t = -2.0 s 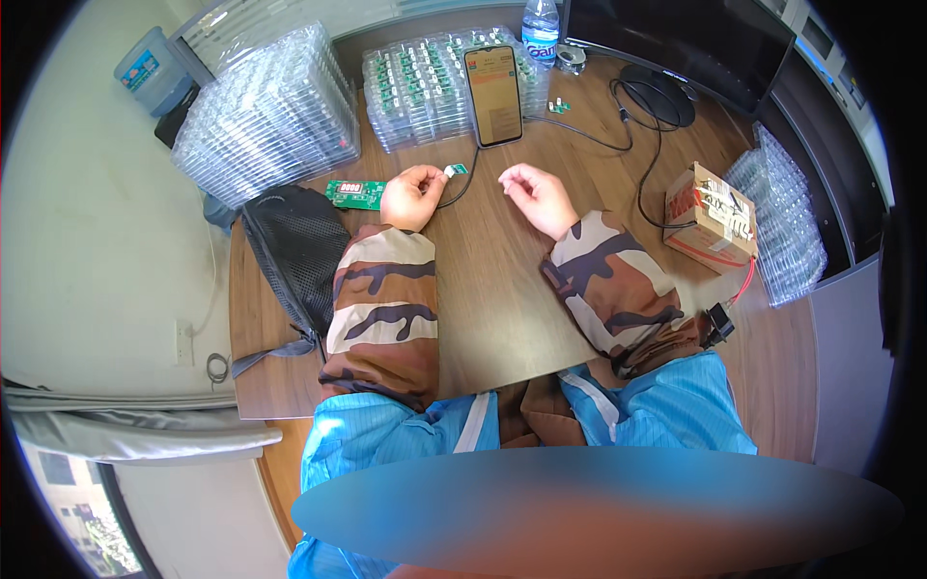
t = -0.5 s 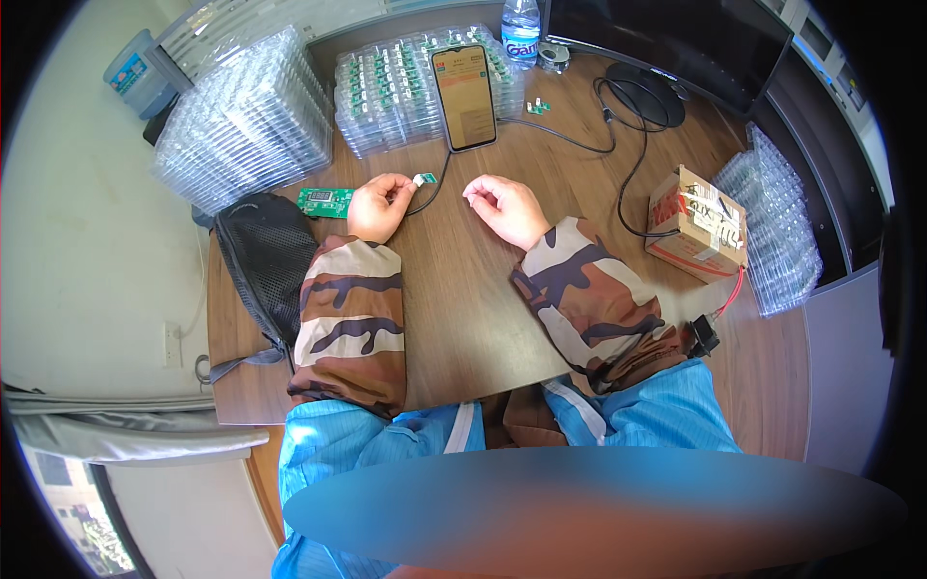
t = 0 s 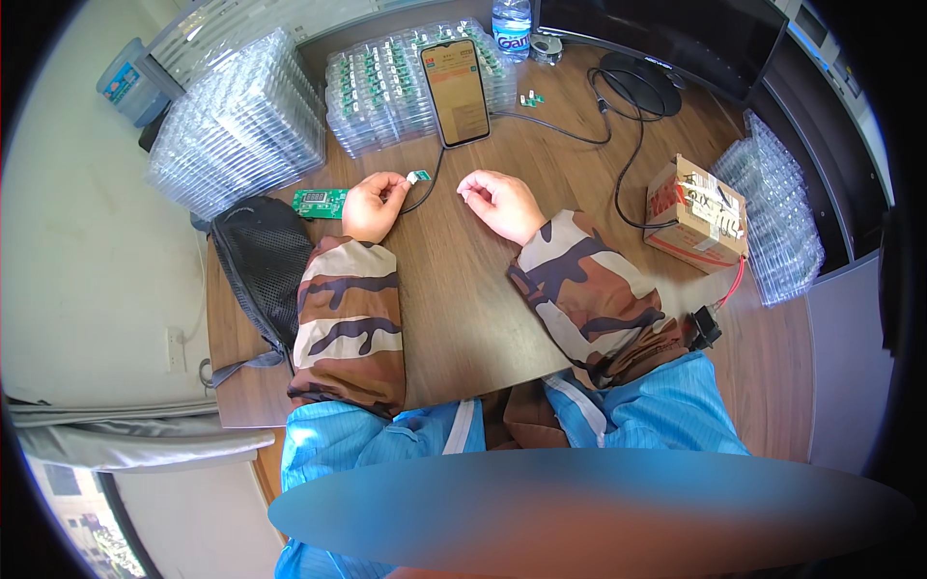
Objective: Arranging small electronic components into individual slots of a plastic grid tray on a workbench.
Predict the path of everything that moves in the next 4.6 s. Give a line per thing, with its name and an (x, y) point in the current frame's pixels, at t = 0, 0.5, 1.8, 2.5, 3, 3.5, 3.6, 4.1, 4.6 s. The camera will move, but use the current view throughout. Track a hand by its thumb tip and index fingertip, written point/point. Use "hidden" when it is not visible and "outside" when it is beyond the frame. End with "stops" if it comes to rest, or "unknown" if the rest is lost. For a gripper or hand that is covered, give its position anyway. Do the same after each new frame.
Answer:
right hand: (470, 195)/(466, 192) (506, 250)/(508, 231) (699, 301)/(701, 295) (698, 306)/(702, 296) (698, 311)/(701, 298) (698, 310)/(702, 297) (698, 310)/(701, 297) (695, 303)/(700, 286) (410, 165)/(416, 177)

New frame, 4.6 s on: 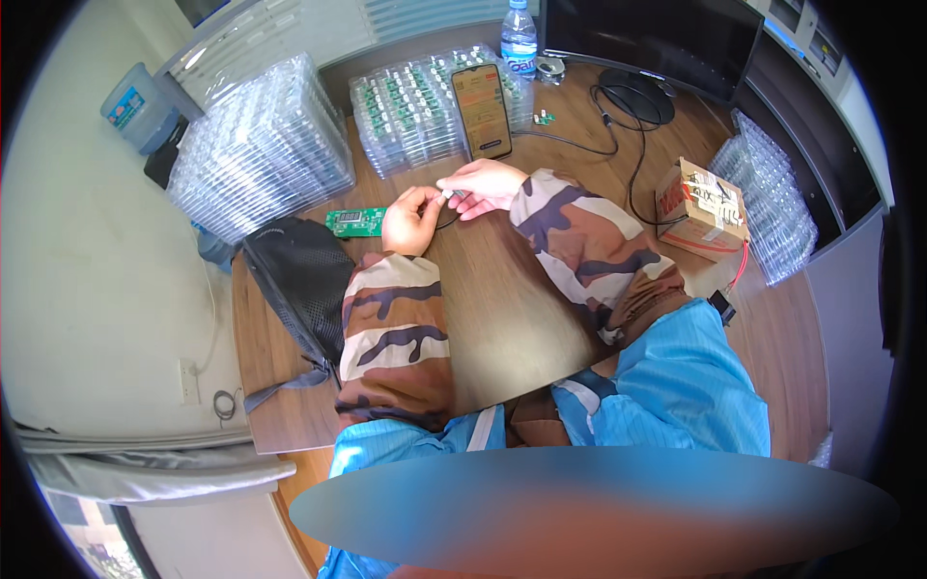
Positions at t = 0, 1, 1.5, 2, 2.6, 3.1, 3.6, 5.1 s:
small green circuit board: (458, 193) (785, 237) (808, 221) (803, 223) hidden hidden hidden hidden
white connector cable: (446, 194) (425, 198) (414, 197) (411, 198) (415, 197) stops
clear plastic grid tray: (769, 188) (769, 188) (769, 188) (769, 188) (774, 162) (776, 155) (778, 193) (787, 198)
left hand: (442, 200)/(439, 198) (420, 200)/(416, 199) (409, 200)/(407, 201) (407, 200)/(404, 203) (412, 198)/(410, 203) (420, 199)/(417, 200) (424, 200)/(421, 200) (416, 199)/(414, 198)
right hand: (441, 184)/(445, 196) (784, 249)/(781, 236) (810, 221)/(813, 221) (804, 225)/(806, 222) (746, 157)/(756, 164) (781, 195)/(784, 173) (789, 242)/(791, 215) (788, 230)/(786, 215)

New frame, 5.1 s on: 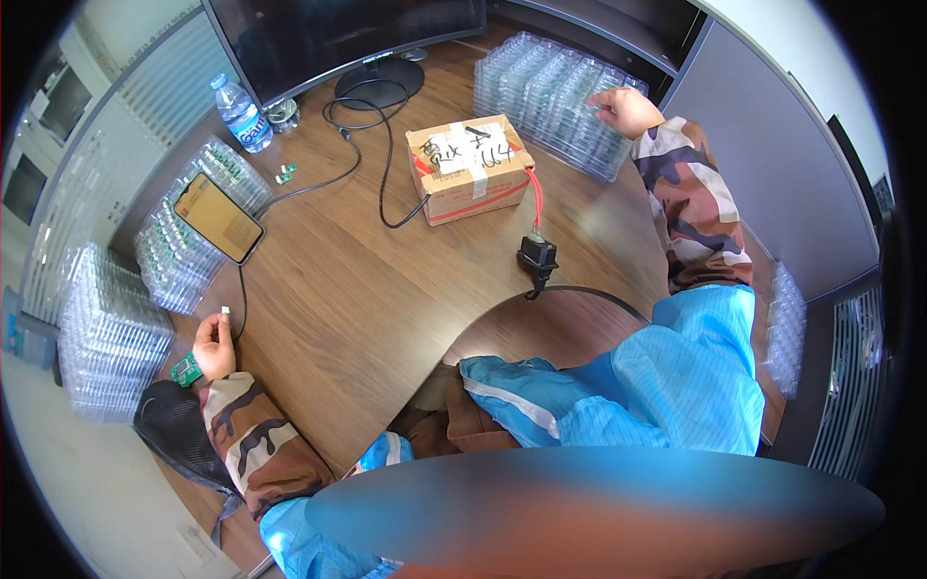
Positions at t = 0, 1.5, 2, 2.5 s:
clear plastic grid tray: (558, 90) (401, 122) stops
left hand: (222, 317)/(222, 316) (231, 309)/(229, 309) (244, 308)/(233, 308) (147, 277)/(150, 277)
right hand: (600, 115)/(591, 101) (479, 30)/(475, 17) (255, 205)/(254, 194) (249, 144)/(243, 142)

